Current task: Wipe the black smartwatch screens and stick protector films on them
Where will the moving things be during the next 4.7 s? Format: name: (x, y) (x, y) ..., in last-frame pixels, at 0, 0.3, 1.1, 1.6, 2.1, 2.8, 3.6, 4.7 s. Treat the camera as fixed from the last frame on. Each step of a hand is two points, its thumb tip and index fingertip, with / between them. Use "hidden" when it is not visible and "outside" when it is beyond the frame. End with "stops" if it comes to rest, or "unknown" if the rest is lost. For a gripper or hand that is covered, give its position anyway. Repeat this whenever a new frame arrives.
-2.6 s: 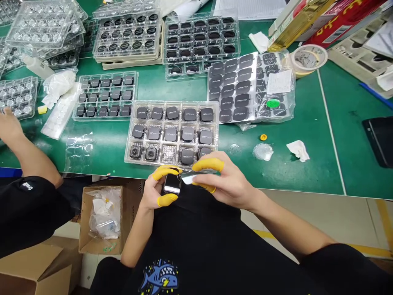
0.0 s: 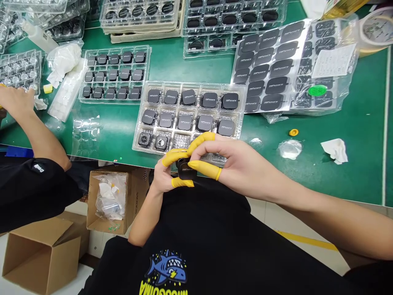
black smartwatch body: (183, 167) (183, 167) (186, 170) (189, 173) (187, 171) (180, 168) (182, 170) hidden
clear plastic backing sheet: hidden hidden (204, 188) (204, 193) (205, 193) (205, 194) (200, 194) (176, 185)
left hand: (190, 191)/(185, 156) (189, 192)/(185, 157) (190, 193)/(187, 159) (193, 193)/(190, 161) (189, 190)/(188, 159) (180, 188)/(182, 157) (184, 188)/(184, 159) (161, 178)/(166, 179)
right hand: (190, 162)/(192, 168) (188, 163)/(192, 168) (187, 167)/(189, 159) (182, 167)/(190, 163) (189, 162)/(187, 162) (191, 162)/(190, 163) (178, 165)/(187, 167) (161, 145)/(164, 141)

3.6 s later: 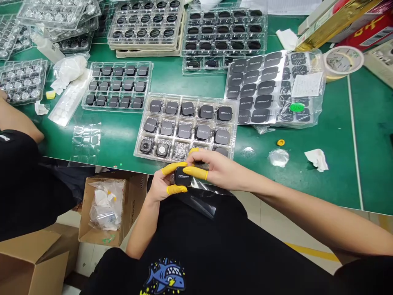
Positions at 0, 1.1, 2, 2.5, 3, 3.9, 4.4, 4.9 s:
black smartwatch body: (183, 176) hidden (181, 149) stops
black smartwatch body: (162, 150) (162, 150) (192, 193) (179, 190) (189, 200) (188, 194) (184, 196) (185, 194)
black protector film with logo: (183, 176) hidden (181, 149) stops
black protector film with logo: hidden (159, 179) hidden hidden hidden hidden (174, 189) (176, 187)
clear plastic backing sheet: (201, 199) (177, 191) (186, 179) (185, 175) (193, 184) (190, 180) (200, 187) (202, 186)
left hand: (186, 193)/(184, 165) (162, 184)/(166, 185) (185, 202)/(184, 187) (181, 190)/(183, 183) (198, 215)/(192, 184) (195, 209)/(187, 184) (191, 207)/(185, 184) (192, 203)/(185, 183)
right hand: (180, 171)/(188, 173) (162, 152)/(164, 148) (185, 195)/(185, 188) (186, 188)/(187, 187) (195, 196)/(203, 195) (191, 194)/(186, 197) (269, 151)/(268, 151) (283, 148)/(287, 142)

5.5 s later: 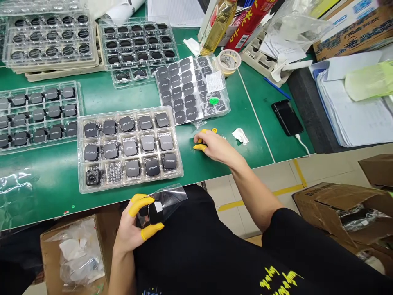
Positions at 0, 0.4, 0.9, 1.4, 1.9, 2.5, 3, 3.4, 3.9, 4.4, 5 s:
black smartwatch body: (156, 212) (153, 213) (156, 215) (157, 213) (154, 211) (163, 213) (155, 231) (149, 231) (150, 222) (145, 209) (144, 204)
black protector film with logo: (144, 211) (142, 210) hidden hidden hidden (151, 211) (144, 228) (138, 228) (139, 221) (133, 209) (134, 209)
clear plastic backing sheet: (167, 200) (165, 200) (166, 201) (168, 197) (168, 198) (175, 200) (170, 214) (163, 213) (165, 208) (152, 195) (152, 193)
white cleaning wipe: (240, 136) (240, 136) (240, 136) (240, 136) (240, 136) (242, 133) (137, 172) (148, 165) (150, 177) (152, 193) (144, 216)
left hand: (162, 222)/(153, 203) (160, 221)/(152, 203) (164, 229)/(154, 204) (169, 235)/(156, 203) (158, 218)/(150, 199) (170, 228)/(162, 202) (165, 250)/(156, 217) (160, 249)/(149, 218) (161, 239)/(150, 212) (153, 225)/(142, 199) (152, 219)/(144, 195)
right hand: (200, 145)/(195, 144) (198, 146)/(195, 146) (196, 147)/(193, 147) (198, 149)/(199, 149) (217, 136)/(216, 133) (240, 135)/(240, 133) (143, 169)/(141, 175) (155, 157)/(152, 168) (143, 168)/(145, 177) (156, 188)/(151, 192) (153, 216)/(145, 218)

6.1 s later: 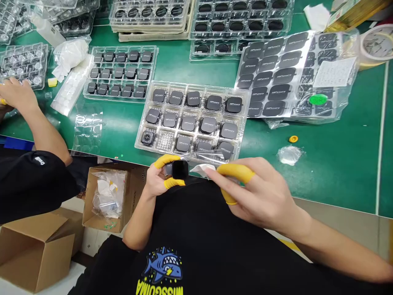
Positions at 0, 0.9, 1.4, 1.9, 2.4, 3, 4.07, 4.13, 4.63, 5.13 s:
clear plastic backing sheet: (200, 156) (204, 161) (203, 160) (200, 160) (197, 157) hidden (200, 164) (201, 159) (195, 158) (198, 159)
white cleaning wipe: (203, 170) (185, 177) (186, 177) (188, 171) (190, 167) (187, 168) (188, 182) (187, 183) (193, 161) (188, 183)
left hand: (186, 187)/(179, 159) (188, 186)/(184, 159) (187, 185)/(184, 159) (186, 190)/(182, 160) (184, 189)/(179, 159) (182, 192)/(178, 159) (176, 195)/(174, 160) (177, 195)/(174, 160) (175, 189)/(172, 158) (176, 191)/(172, 159)
right hand: (224, 176)/(204, 170) (198, 186)/(182, 184) (200, 184)/(184, 179) (203, 181)/(188, 176) (201, 176)/(187, 171) (207, 171)/(187, 165) (208, 189)/(192, 187) (203, 190)/(189, 191) (220, 164)/(198, 154) (207, 186)/(190, 184)

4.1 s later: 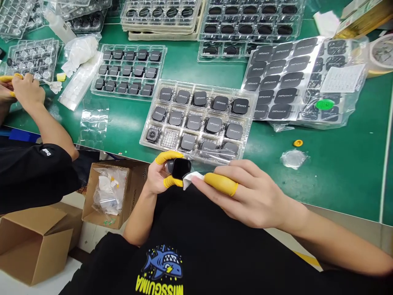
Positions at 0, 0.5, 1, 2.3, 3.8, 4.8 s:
clear plastic backing sheet: (207, 157) (200, 156) (203, 156) (202, 157) (204, 158) (196, 159)
white cleaning wipe: (192, 179) (199, 157) (192, 179) (210, 169) (194, 175) (203, 165)
left hand: (181, 191)/(179, 157) (179, 185)/(177, 155) (181, 187)/(177, 156) (180, 186)/(176, 154) (179, 189)/(176, 155) (176, 183)/(172, 154)
right hand: (208, 186)/(194, 186) (225, 162)/(206, 150) (211, 183)/(195, 180) (230, 170)/(212, 167) (211, 180)/(193, 182) (224, 166)/(203, 165)

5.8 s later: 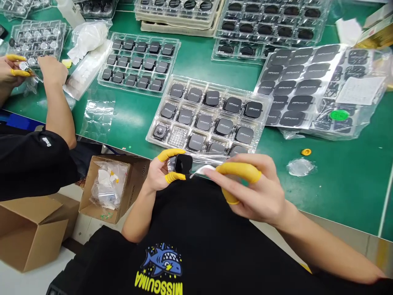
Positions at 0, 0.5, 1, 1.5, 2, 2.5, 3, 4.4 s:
black smartwatch body: (184, 164) (185, 166) (184, 168) (194, 182) (193, 185) (197, 187) (199, 187) (181, 172)
black protector film with logo: (171, 164) (175, 165) (173, 166) (186, 177) (203, 167) (206, 166) (207, 167) (247, 180)
clear plastic backing sheet: (206, 160) (207, 161) (208, 162) (212, 174) (219, 169) (220, 168) hidden (203, 172)
white cleaning wipe: (203, 171) (189, 162) (260, 165) (378, 169) stops
left hand: (183, 183)/(180, 153) (187, 184)/(185, 155) (183, 186)/(181, 155) (191, 203)/(196, 171) (192, 205)/(197, 173) (196, 207)/(202, 175) (201, 208)/(206, 176) (184, 189)/(181, 160)
right hand: (221, 173)/(201, 171) (205, 169)/(186, 165) unknown

